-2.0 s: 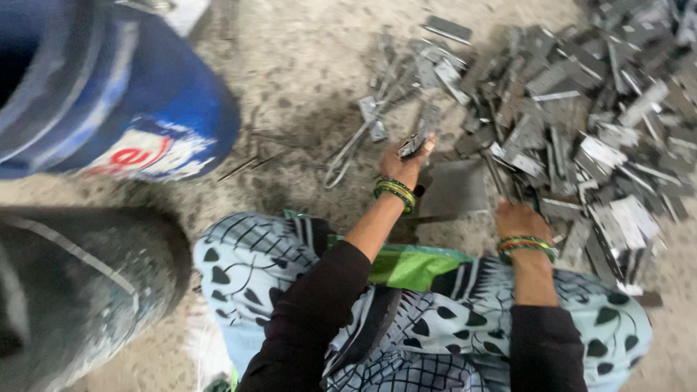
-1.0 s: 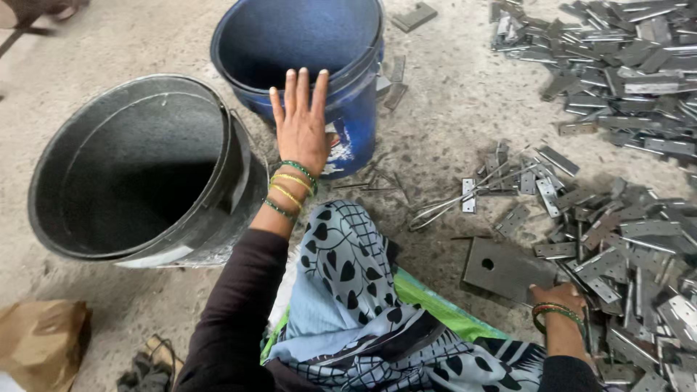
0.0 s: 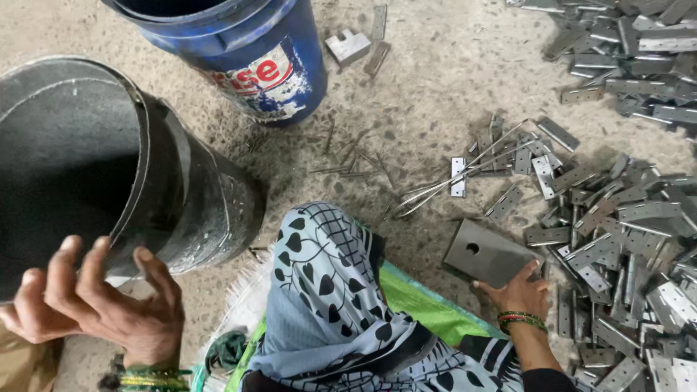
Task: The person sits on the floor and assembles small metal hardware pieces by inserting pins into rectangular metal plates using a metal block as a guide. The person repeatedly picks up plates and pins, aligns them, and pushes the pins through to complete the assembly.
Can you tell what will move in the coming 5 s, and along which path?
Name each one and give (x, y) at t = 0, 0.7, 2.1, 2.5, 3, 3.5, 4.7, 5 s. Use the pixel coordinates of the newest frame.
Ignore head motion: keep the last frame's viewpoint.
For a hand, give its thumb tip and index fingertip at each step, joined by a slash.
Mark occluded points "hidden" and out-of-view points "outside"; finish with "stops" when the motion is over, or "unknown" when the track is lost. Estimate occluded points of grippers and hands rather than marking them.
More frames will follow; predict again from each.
black bucket: (114, 180) (105, 121) (212, 157) stops
metal block with hole: (492, 257) (482, 241) (513, 262) (506, 267) stops
left hand: (139, 246)/(98, 235) (159, 96)/(147, 117) (541, 329)/(539, 312) (457, 193)/(452, 195) (468, 205)/(457, 202) (464, 220)/(465, 218) (491, 265)/(501, 260) (472, 318)/(486, 301)
right hand: (476, 287)/(541, 260) (462, 269)/(530, 256) (528, 261)/(541, 266) (446, 376)/(469, 355) (467, 352)/(497, 337) (505, 318)/(542, 313) (583, 321)/(632, 323) (610, 288)/(628, 287)

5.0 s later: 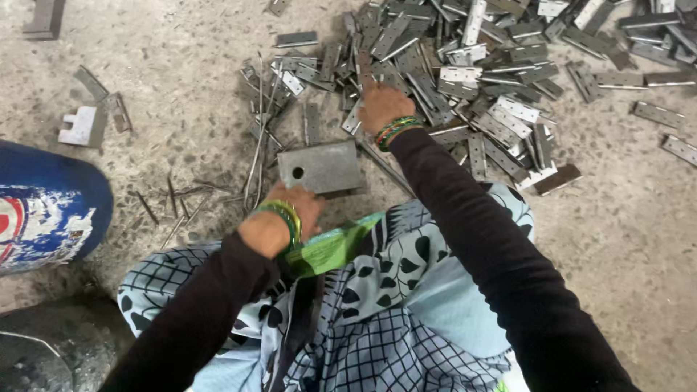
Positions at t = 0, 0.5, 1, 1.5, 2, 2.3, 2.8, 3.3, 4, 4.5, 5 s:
long U-shaped wire: (262, 136) (262, 136) (262, 136) (262, 136) (262, 136) (262, 136) (262, 136) (262, 136) (262, 136) (267, 111) (224, 159)
metal hinge: hidden (397, 85) (316, 146) (313, 150) (296, 156) (247, 154) (252, 159) (274, 164) (276, 168) hidden hidden
metal hinge: (311, 123) (311, 123) (311, 123) (311, 123) (311, 123) (319, 126) (322, 115) (308, 122) (292, 146) hidden hidden
stack of metal hinges: hidden hidden hidden hidden hidden hidden hidden hidden hidden (244, 177) (229, 177)
left hand: (314, 228)/(315, 207) (299, 167)/(297, 161) (305, 169)/(306, 165) (300, 166)/(307, 168) (282, 155)/(293, 168) (233, 158)/(248, 149) (247, 150)/(256, 137) (287, 154)/(293, 155) (278, 154)/(292, 161) (233, 173)/(233, 169) (223, 166)/(225, 164)
right hand: (361, 110)/(370, 96) (398, 104)/(413, 87) (319, 136)/(323, 152) (316, 160)/(325, 175) (307, 143)/(305, 163) (320, 133)/(341, 122) (323, 106)/(326, 120) (319, 146)/(328, 151) (296, 145)/(306, 145) (280, 136)/(296, 129) (289, 150)/(294, 127)

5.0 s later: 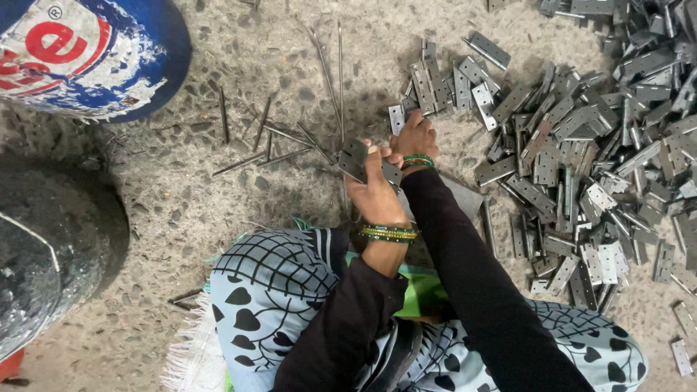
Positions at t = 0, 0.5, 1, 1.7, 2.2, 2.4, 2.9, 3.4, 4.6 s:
stack of metal hinges: (368, 163) (396, 161) (416, 177) (414, 167) (398, 166) (404, 165) (401, 166) (394, 165) (407, 180)
metal hinge: (397, 120) (488, 129) (469, 183) (461, 184) hidden hidden hidden hidden hidden
metal hinge: (423, 85) (423, 85) (423, 85) (423, 85) (423, 85) (423, 85) (445, 85) (417, 123) (458, 201)
left hand: (373, 148)/(370, 142) (410, 153)/(403, 152) (443, 180)/(429, 178) (448, 178)/(434, 172) (415, 155)/(415, 163) (415, 158)/(414, 155) (407, 151)/(399, 150) (404, 146)/(389, 145) (435, 173)/(421, 167)
right hand: (394, 138)/(420, 120) (490, 156)/(480, 144) (463, 193)/(457, 198) (478, 185)/(458, 207) (444, 137)/(442, 133) (426, 83)/(456, 58) (433, 99)/(467, 81) (429, 134)/(436, 133) (458, 217)/(472, 196)

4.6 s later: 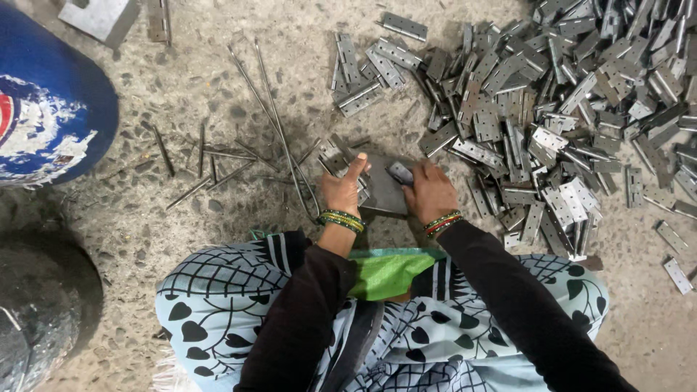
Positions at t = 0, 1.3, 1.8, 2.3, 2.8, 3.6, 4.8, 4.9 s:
stack of metal hinges: (342, 166) (341, 146) (345, 162) (352, 154) (343, 153) (347, 152) (325, 143) (323, 142)
metal hinge: hidden (423, 72) (416, 152) (368, 169) hidden hidden hidden hidden
metal hinge: (384, 68) (384, 68) (384, 68) (384, 68) (377, 59) (364, 165) hidden hidden
left hand: (364, 152)/(353, 150) (355, 136)/(350, 136) (366, 149)/(359, 150) (367, 149)/(358, 148) (359, 142)/(356, 139) (363, 140)/(360, 161) (318, 134)/(325, 121) (323, 130)/(325, 120)
right hand: (405, 188)/(413, 164) (430, 65)/(422, 84) (432, 163)/(421, 167) (371, 184)/(377, 159) (381, 74)/(392, 47) (368, 160)/(368, 139) (338, 68)/(342, 53) (336, 53)/(352, 34)

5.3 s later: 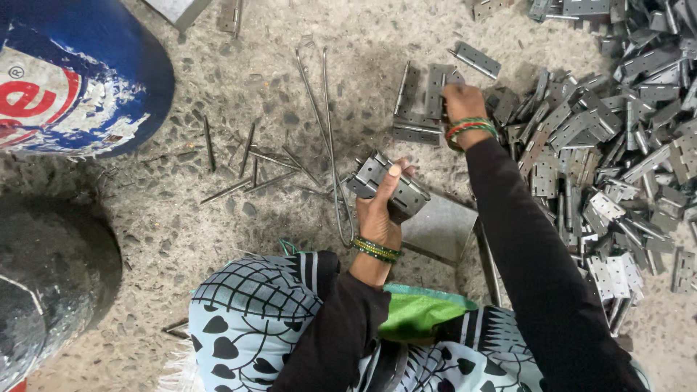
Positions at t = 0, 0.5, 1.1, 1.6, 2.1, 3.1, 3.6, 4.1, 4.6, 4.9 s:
thick metal rod: (488, 261) (488, 261) (488, 261) (488, 261) (488, 261) (488, 261) (512, 243) (498, 272) (506, 270) (551, 239)
stack of metal hinges: (388, 187) (392, 187) (402, 199) (410, 193) (411, 195) (438, 196) (447, 211) (451, 206) (450, 210) (430, 191)
metal hinge: (440, 91) (510, 185) (474, 202) (458, 195) (432, 208) hidden hidden hidden hidden hidden
left hand: (395, 168)/(393, 158) (402, 169)/(392, 160) (418, 182)/(406, 173) (430, 188)/(417, 181) (423, 203)/(425, 181) (460, 216)/(449, 187) (461, 235)/(455, 191) (458, 233)/(454, 189) (459, 233)/(456, 193) (457, 205)/(443, 185)
right hand: (445, 84)/(444, 96) (540, 191)/(509, 180) (482, 207)/(458, 220) (451, 213)/(451, 205) (448, 226)/(445, 207) (490, 242)/(503, 237) (502, 215)/(491, 223) (493, 248)/(483, 252) (477, 243)/(474, 248) (508, 230)/(503, 239)

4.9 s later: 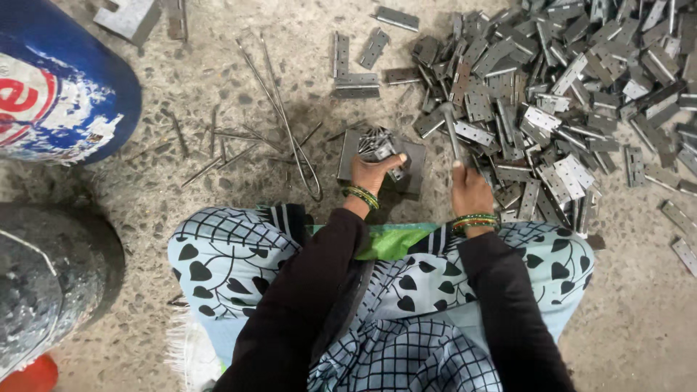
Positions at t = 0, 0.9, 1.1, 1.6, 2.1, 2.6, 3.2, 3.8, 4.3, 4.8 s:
thick metal rod: (453, 139) (390, 130) stops
metal hinge: (341, 54) (341, 54) (341, 54) (343, 56) (396, 107) (370, 154) (315, 116) (305, 121) (326, 128) (349, 155)
metal hinge: (356, 86) (356, 86) (356, 86) (356, 86) (356, 86) (356, 86) (360, 85) (314, 129) hidden hidden
metal hinge: (374, 48) (374, 48) (374, 48) (374, 48) (374, 48) (374, 48) (374, 48) (373, 59) (417, 70) (387, 133)
left hand: (402, 154)/(389, 143) outside (236, 141)/(205, 111) (324, 113)/(317, 103) (344, 117)/(336, 108) (361, 145)/(353, 151) (321, 110)/(324, 106) (313, 111)/(313, 109) (335, 114)/(335, 110) (361, 141)/(361, 146)
right hand: (456, 170)/(460, 182) (402, 158)/(414, 149) (359, 125)/(368, 119) (344, 71)/(358, 55) (396, 118)/(394, 121) (387, 145)/(391, 158) (359, 86)/(367, 84) (376, 58)/(362, 40) (414, 81)/(411, 83) (394, 142)/(396, 145)

